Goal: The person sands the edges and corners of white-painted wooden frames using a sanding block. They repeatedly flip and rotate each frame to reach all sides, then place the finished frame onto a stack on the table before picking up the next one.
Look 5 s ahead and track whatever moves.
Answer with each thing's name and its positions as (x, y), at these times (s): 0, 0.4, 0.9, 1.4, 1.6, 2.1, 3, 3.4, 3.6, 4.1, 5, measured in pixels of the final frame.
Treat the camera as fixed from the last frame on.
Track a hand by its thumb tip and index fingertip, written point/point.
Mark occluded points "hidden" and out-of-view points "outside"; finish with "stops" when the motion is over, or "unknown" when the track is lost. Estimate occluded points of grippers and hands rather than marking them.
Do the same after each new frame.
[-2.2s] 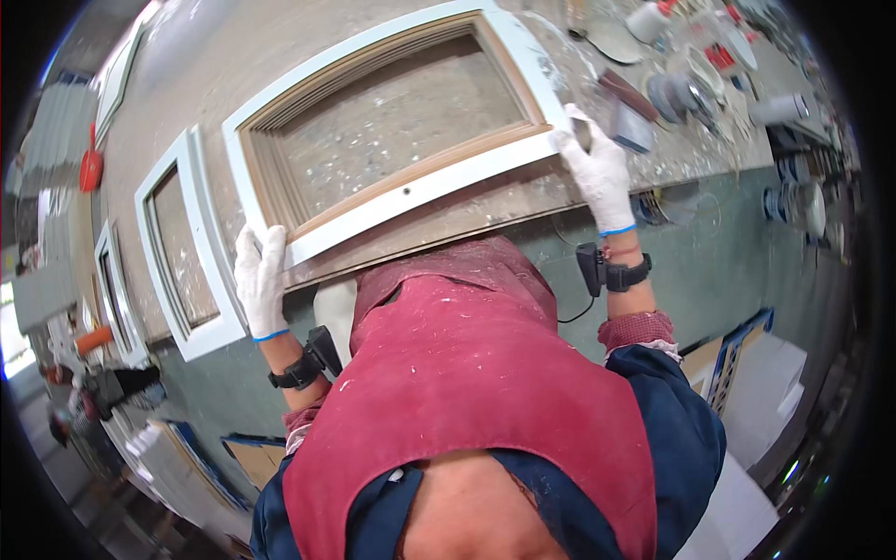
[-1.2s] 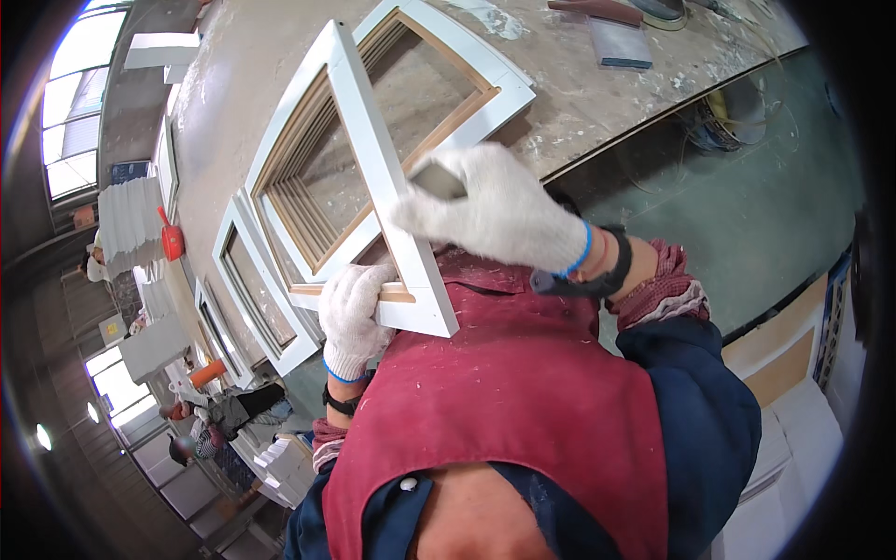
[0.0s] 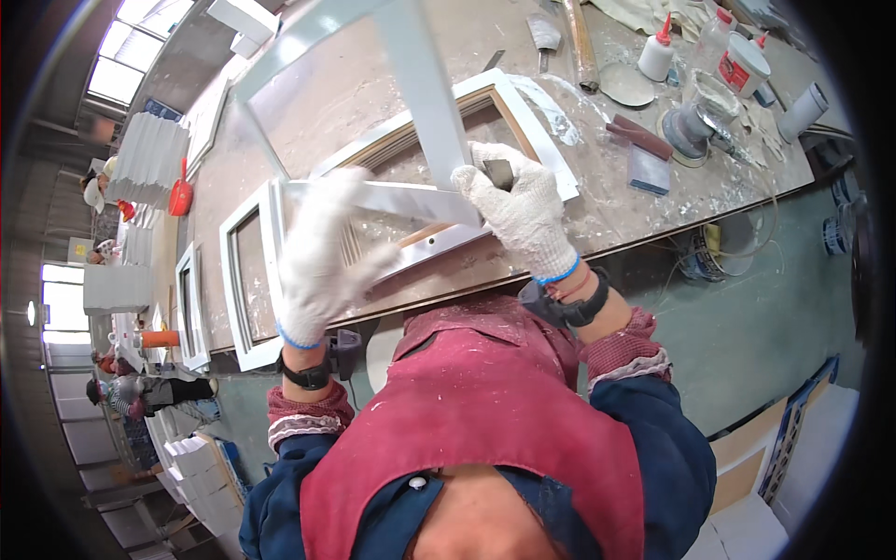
white wooden frame: (350, 105) (418, 161) (424, 159) (417, 161) (419, 155) (420, 163) (421, 162) (418, 164) (417, 167) (415, 171) (410, 155)
small dark sanding pad: (497, 174) (524, 220) (556, 110) (530, 122) (512, 163) (467, 254) (539, 112) (446, 289) (454, 277) (529, 127) (529, 118)
left hand: (393, 248)/(359, 173) (460, 242)/(462, 213) (443, 248)/(443, 216) (439, 245)/(437, 208) (440, 244)/(439, 207) (438, 245)/(437, 209) (433, 251)/(433, 218) (435, 252)/(434, 217) (433, 252)/(433, 215) (435, 264)/(431, 232) (399, 233)/(396, 201)
right hand: (458, 171)/(462, 154) (494, 220)/(500, 222) (558, 123)/(563, 104) (528, 136)/(530, 115) (513, 182)/(510, 158) (475, 274)/(466, 249) (540, 129)/(542, 108) (468, 303)/(452, 291) (471, 298)/(452, 274) (530, 140)/(532, 130) (521, 123)/(530, 101)

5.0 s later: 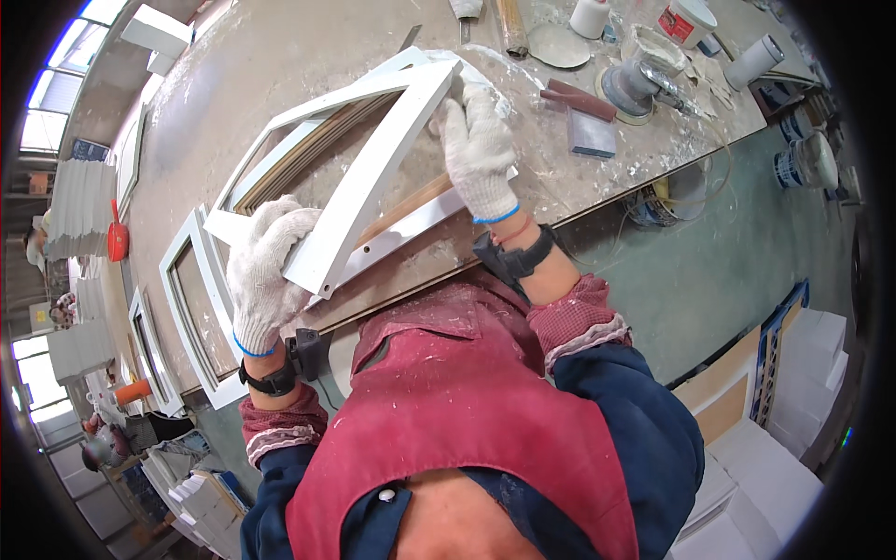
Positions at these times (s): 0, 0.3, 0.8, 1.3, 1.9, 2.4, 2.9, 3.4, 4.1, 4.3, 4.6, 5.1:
white wooden frame: (325, 165) (318, 169) (321, 172) (330, 159) (379, 191) (371, 194) (243, 276) (267, 284) (269, 267) (275, 260) (271, 264) (253, 248)
small dark sanding pad: (454, 98) (374, 236) (442, 192) (516, 149) (634, 176) (575, 99) (393, 65) (228, 183) (332, 362) (308, 323) hidden hidden
left hand: (329, 253)/(318, 220) (330, 245)/(326, 214) (405, 258)/(400, 221) (239, 248)/(239, 241) (265, 277)/(295, 261) (268, 284)/(303, 282) (274, 306)/(305, 260) (249, 293)/(310, 240) (242, 283)/(298, 230) (249, 275)/(306, 225) (249, 276)/(306, 228) (241, 261)/(298, 216)
right hand: (445, 105)/(453, 78) (379, 254)/(360, 232) (437, 158)/(434, 156) (475, 170)/(470, 138) (629, 191)/(602, 167) (560, 107)/(562, 120) (398, 66)/(391, 54) (238, 185)/(220, 176) (331, 347)/(306, 335) (315, 322)/(286, 308) (309, 337)/(289, 323) (276, 296)/(266, 290)

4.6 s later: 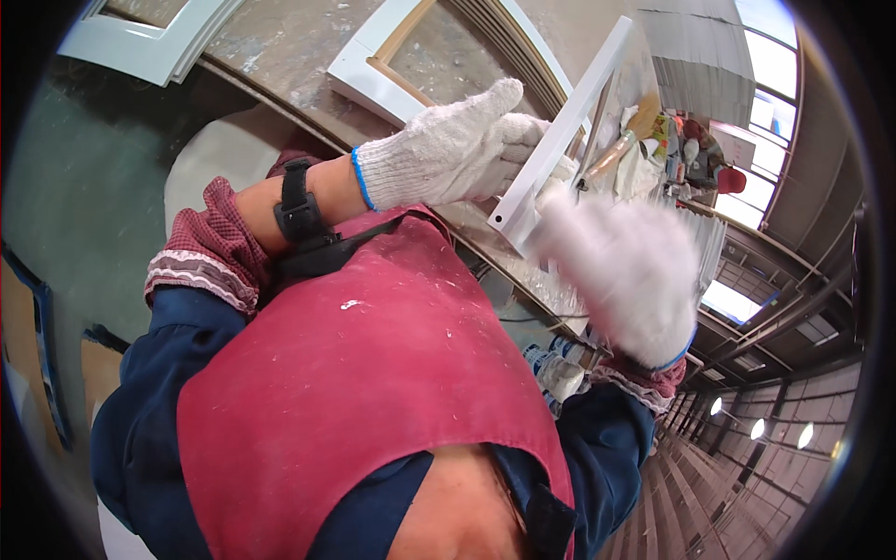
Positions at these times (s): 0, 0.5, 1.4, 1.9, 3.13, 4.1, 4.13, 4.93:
white wooden frame: (571, 147) (601, 145) (559, 153) (536, 60) outside stops
white wooden frame: (455, 70) (455, 70) (455, 70) (455, 70) (441, 93) (416, 91) (414, 92) (421, 99)
small dark sanding pad: hidden hidden (644, 35) (704, 184) (513, 253) (513, 241) (517, 241) (533, 212)
left hand: (513, 74)/(562, 148) (536, 67)/(598, 167) (541, 187)/(539, 171) (346, 35)/(390, 32) (322, 10)/outside (403, 195)/(442, 190) (402, 196)/(440, 190) (413, 203)/(448, 195)
right hand: (552, 240)/(564, 216) (597, 206)/(599, 191) (639, 40)/(644, 39) (701, 190)/(685, 185) (507, 248)/(516, 237) (509, 251)/(510, 232) (513, 247)/(517, 232) (524, 222)/(537, 213)

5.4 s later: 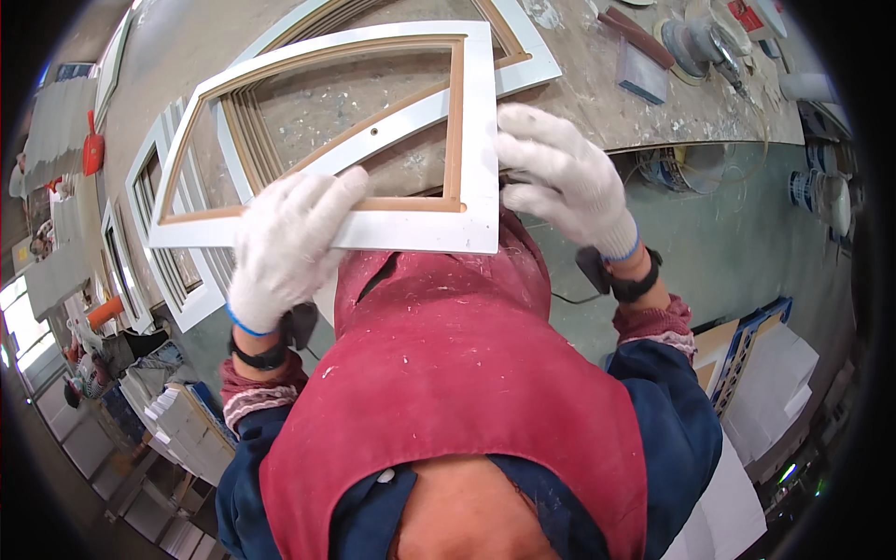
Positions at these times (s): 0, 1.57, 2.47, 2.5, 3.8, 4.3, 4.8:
white wooden frame: (329, 133) (383, 45) (377, 47) (378, 45) (351, 15) (347, 16) (341, 29)
small dark sanding pad: hidden (564, 29) (495, 51) (505, 38) outside outside outside
left hand: (341, 220)/(360, 176) (379, 128)/(371, 98) (344, 130)/(336, 104) (340, 128)/(331, 103) (269, 123)/(251, 105) (262, 111)/(248, 97) (237, 133)/(220, 116)
right hand: (510, 192)/(496, 152) (559, 40)/(566, 20) (494, 70)/(495, 43) (504, 54)/(508, 29) outside outside outside

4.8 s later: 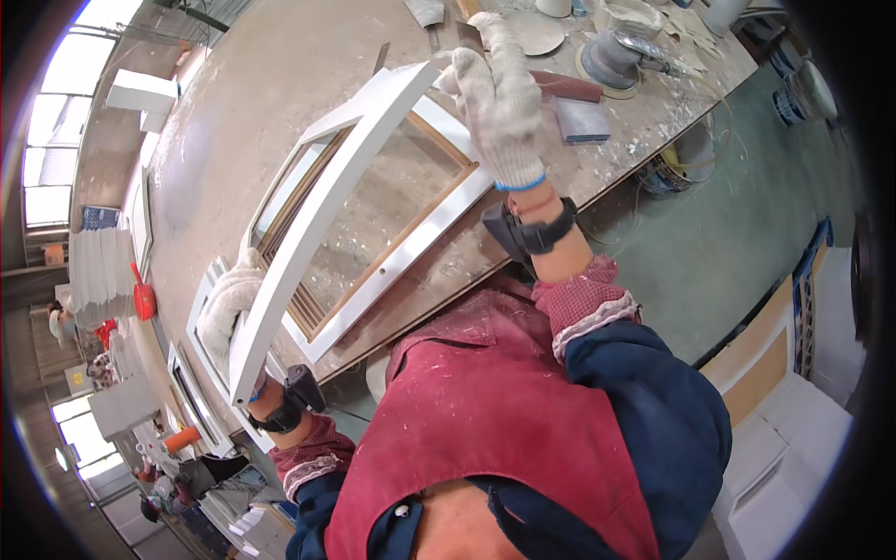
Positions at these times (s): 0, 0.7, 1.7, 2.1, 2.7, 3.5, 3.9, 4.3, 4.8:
white wooden frame: (319, 210) (328, 217) (332, 208) (329, 203) (314, 200) (283, 192) (264, 185) (270, 180) (323, 212)
small dark sanding pad: (466, 39) hidden (484, 61) (459, 110) (432, 95) (427, 82) (331, 111) (406, 30) (437, 93)
left hand: (276, 307)/(259, 292) (300, 308)/(283, 299) (297, 312)/(279, 301) (294, 306)/(279, 299) (281, 305)/(264, 292) (252, 293)/(242, 274) (237, 291)/(229, 266) (234, 300)/(228, 279) (301, 300)/(283, 288)
right hand: (451, 60)/(466, 18) (486, 69)/(495, 35) (498, 81)/(491, 46) (454, 130)/(464, 74) (427, 110)/(425, 63) (418, 108)/(421, 77) (324, 143)/(335, 106) (402, 47)/(401, 35) (443, 112)/(441, 60)

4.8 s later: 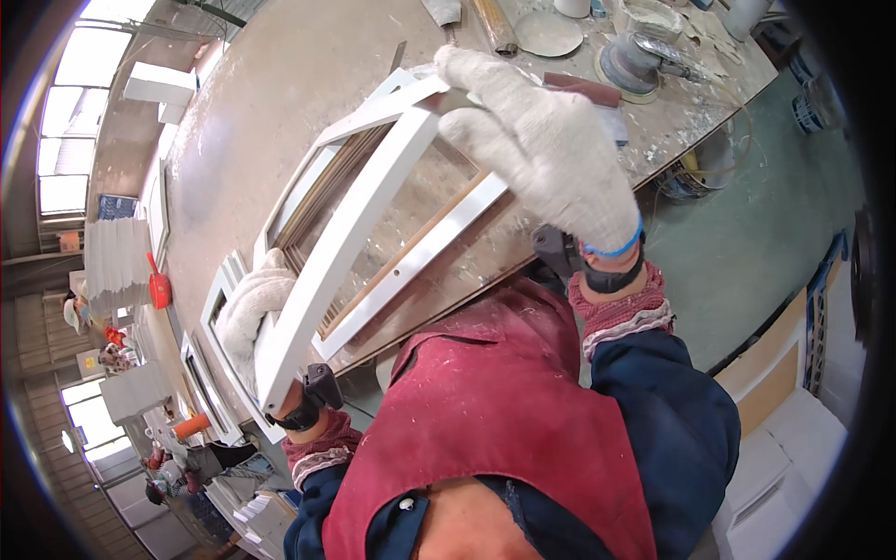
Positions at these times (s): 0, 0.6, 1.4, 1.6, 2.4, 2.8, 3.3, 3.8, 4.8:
white wooden frame: (336, 217) (385, 230) (398, 224) (393, 225) (373, 214) (385, 245) (413, 229) (379, 218) (252, 368)
small dark sanding pad: (451, 102) (551, 97) (526, 311) (518, 345) (557, 199) (607, 190) hidden hidden hidden
left hand: (312, 304)/(295, 291) (411, 305)/(396, 286) (474, 283)/(459, 268) (473, 283)/(460, 269) (277, 271)/(272, 274) (278, 299)/(297, 292) (255, 331)/(286, 323) (256, 334)/(281, 319) (273, 415)/(277, 404)
right hand: (457, 123)/(455, 68) (551, 116)/(550, 96) (526, 298)/(526, 284) (527, 351)/(518, 334) (537, 217)/(539, 184) (595, 204)/(590, 183) (611, 178)/(608, 149) (548, 107)/(541, 91) (448, 132)/(443, 124)

